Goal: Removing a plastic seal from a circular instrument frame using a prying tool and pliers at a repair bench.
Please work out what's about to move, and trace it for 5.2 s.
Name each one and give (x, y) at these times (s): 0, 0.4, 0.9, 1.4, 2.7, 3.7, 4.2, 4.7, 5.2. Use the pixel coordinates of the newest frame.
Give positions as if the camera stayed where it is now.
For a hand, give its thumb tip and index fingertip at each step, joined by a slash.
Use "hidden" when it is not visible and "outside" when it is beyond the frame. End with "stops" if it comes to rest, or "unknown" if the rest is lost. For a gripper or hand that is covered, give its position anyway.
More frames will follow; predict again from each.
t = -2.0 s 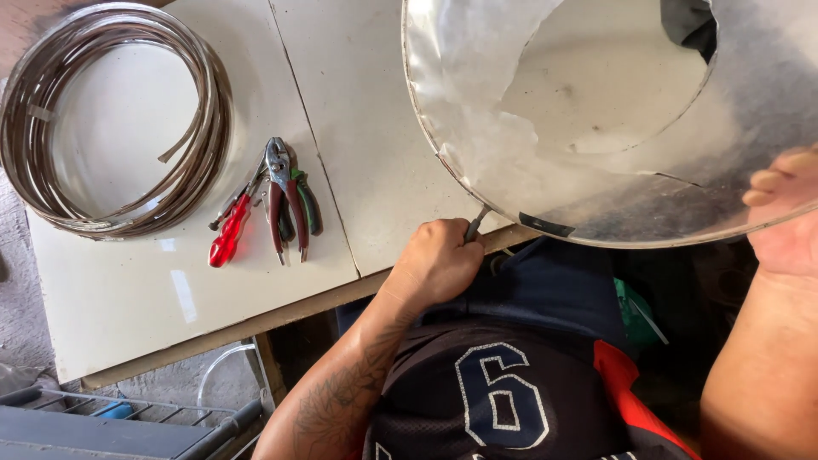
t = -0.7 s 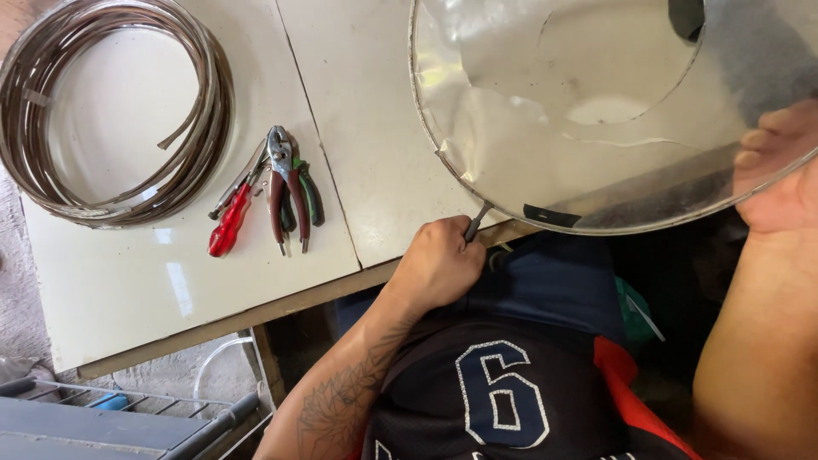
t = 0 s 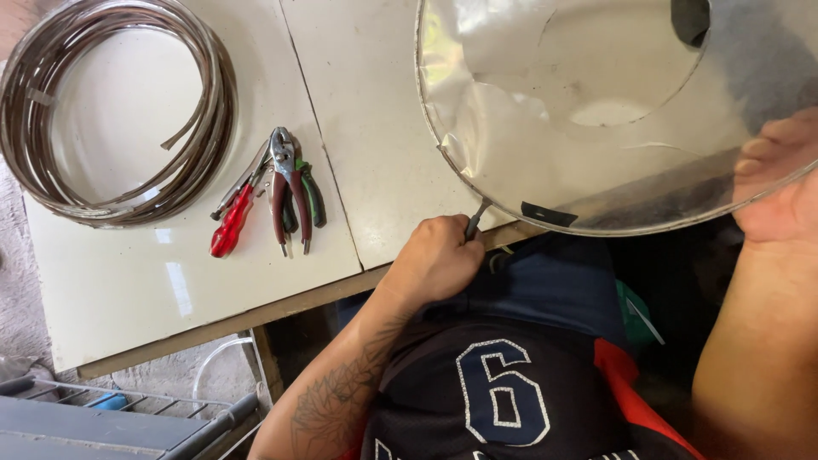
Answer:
clear round drumhead with metal rim: (613, 54) (607, 59) (600, 67) (613, 58) (614, 50) (614, 45) (598, 49) (552, 95) (535, 110)
dark metal prying tool: (474, 221) (475, 221) (475, 221) (477, 230) (477, 226) (476, 227) (461, 217) (367, 181) (363, 187)
left hand: (474, 240)/(462, 257) (470, 245)/(460, 258) (473, 236)/(465, 256) (468, 254)/(456, 263) (474, 252)/(474, 261) (468, 251)/(454, 257) (464, 236)/(457, 250) (384, 189)/(372, 189) (366, 205)/(363, 196)
right hand: (801, 121)/(799, 134) (814, 120)/(799, 136) (815, 121)/(812, 150) (811, 103)/(801, 130) outside (817, 115)/(789, 114) outside/(767, 107) (668, 125)/(647, 135) (568, 116)/(577, 116)

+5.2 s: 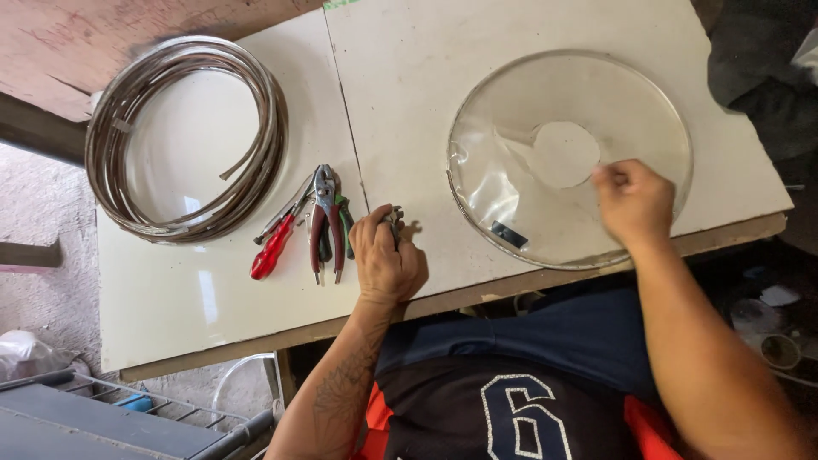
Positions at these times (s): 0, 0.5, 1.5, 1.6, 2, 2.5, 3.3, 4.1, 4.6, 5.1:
right hand: (599, 169)/(608, 169) (572, 181)/(583, 181) (573, 184)/(582, 182) (574, 185)/(582, 184) (574, 185)/(581, 183) (574, 181)/(583, 188) (576, 187)/(584, 185) (637, 172)/(645, 175) (648, 246)/(654, 271) (678, 215)/(682, 220)

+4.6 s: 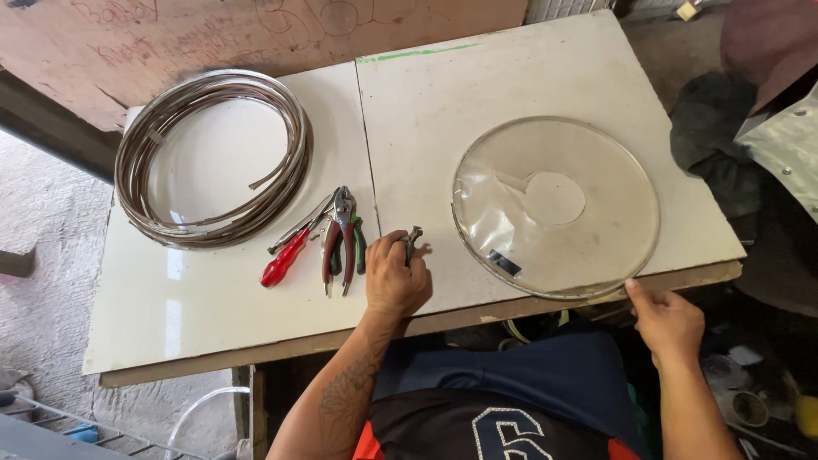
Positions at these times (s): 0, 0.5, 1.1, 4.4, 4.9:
dark metal prying tool: (412, 244) (410, 245) (477, 248) (490, 268) (483, 271)
left hand: (411, 259)/(408, 251) (410, 260)/(408, 253) (473, 271)/(465, 269) (478, 292)/(479, 296) (475, 293)/(473, 299)
right hand: (630, 282)/(636, 307) (655, 254)/(658, 260) (638, 210)/(661, 210) unknown

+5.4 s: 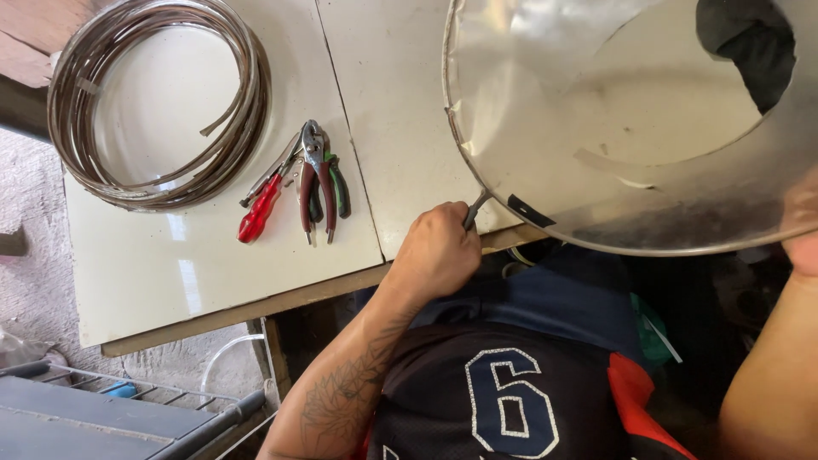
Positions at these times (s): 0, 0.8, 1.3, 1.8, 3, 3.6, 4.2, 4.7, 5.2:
clear round drumhead with metal rim: (662, 77) (639, 78) (627, 79) (562, 90) (549, 137) stops
dark metal prying tool: (474, 210) (478, 216) (468, 221) (457, 234) (374, 265) (381, 270) (385, 283) (442, 294) (444, 335)
left hand: (464, 236)/(463, 245) (471, 247)/(480, 240) (463, 245)/(456, 256) (463, 262)/(461, 269) (388, 285)/(399, 274) (398, 287)/(403, 270) (399, 299)/(397, 272) (442, 310)/(436, 300) (438, 364)/(432, 359)

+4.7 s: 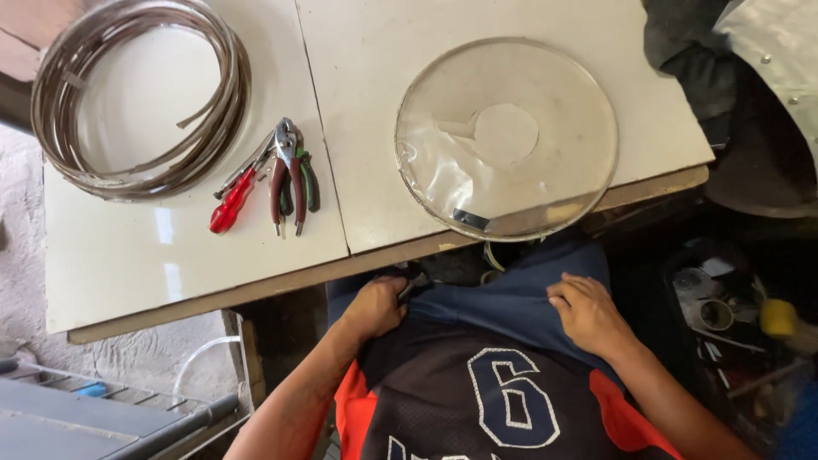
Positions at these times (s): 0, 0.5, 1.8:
dark metal prying tool: (410, 289) (405, 323) (398, 299)
left hand: (410, 305)/(404, 295) (397, 352)/(391, 347) (399, 320)/(388, 311)
right hand: (552, 300)/(548, 296) (575, 362)/(569, 361) (562, 321)/(559, 323)

